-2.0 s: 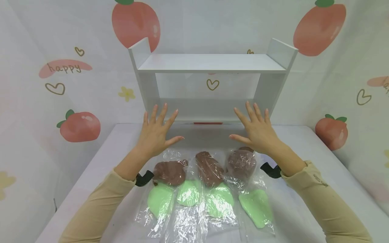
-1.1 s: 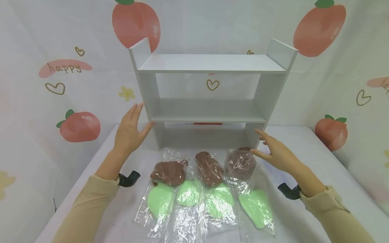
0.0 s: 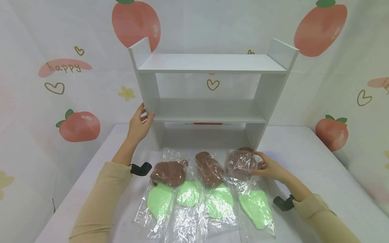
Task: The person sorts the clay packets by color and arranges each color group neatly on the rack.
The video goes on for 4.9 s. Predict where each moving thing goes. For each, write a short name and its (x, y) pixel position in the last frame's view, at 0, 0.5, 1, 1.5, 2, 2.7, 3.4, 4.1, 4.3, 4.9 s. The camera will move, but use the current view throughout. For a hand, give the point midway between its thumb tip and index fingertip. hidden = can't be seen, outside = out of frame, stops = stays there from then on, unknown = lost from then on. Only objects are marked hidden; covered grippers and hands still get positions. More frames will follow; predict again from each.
brown clay packet: (241, 165) (241, 165) (240, 165) (239, 165) (237, 162) (232, 157) (224, 145) (218, 122) (215, 113) (205, 91)
right hand: (250, 162) (249, 164) (250, 161) (251, 159) (250, 156) (245, 150) (240, 140) (238, 117) (237, 108) (227, 84)

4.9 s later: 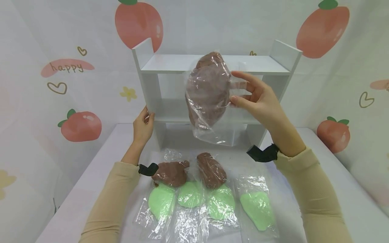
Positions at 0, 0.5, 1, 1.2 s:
brown clay packet: (208, 91) (199, 74) (188, 63) (182, 64)
right hand: (231, 85) (219, 67) (204, 53) (197, 52)

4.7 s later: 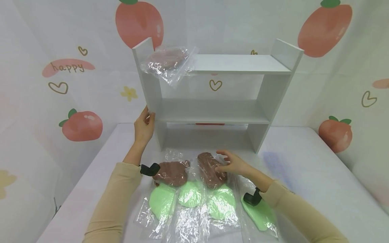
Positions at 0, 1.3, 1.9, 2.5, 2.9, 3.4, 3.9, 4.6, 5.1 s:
brown clay packet: (212, 170) (212, 171) (213, 169) (215, 168) (219, 161) (225, 148) (230, 138) (242, 110) (249, 87)
right hand: (215, 161) (215, 165) (213, 159) (216, 158) (220, 152) (228, 139) (234, 129) (252, 99) (263, 76)

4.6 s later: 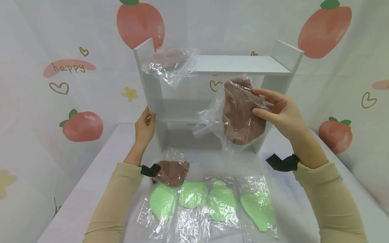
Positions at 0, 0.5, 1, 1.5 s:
brown clay packet: (243, 111) (250, 88) (255, 65) (250, 50)
right hand: (252, 100) (264, 77) (270, 54) (265, 38)

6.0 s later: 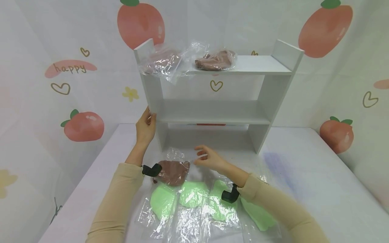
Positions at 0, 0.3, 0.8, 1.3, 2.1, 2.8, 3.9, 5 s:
brown clay packet: (173, 173) (173, 173) (173, 173) (172, 173) (172, 174) (182, 166) (198, 156) (221, 144)
right hand: (192, 157) (188, 158) (183, 161) (181, 164) (181, 168) (193, 158) (211, 147) (238, 134)

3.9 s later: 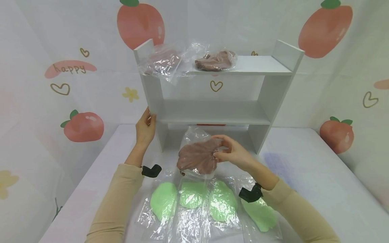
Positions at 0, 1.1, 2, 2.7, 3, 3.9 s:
brown clay packet: (198, 157) (221, 144) (244, 125) (268, 97) (278, 82) (271, 55)
right hand: (211, 147) (238, 134) (267, 114) (298, 86) (309, 71) (297, 41)

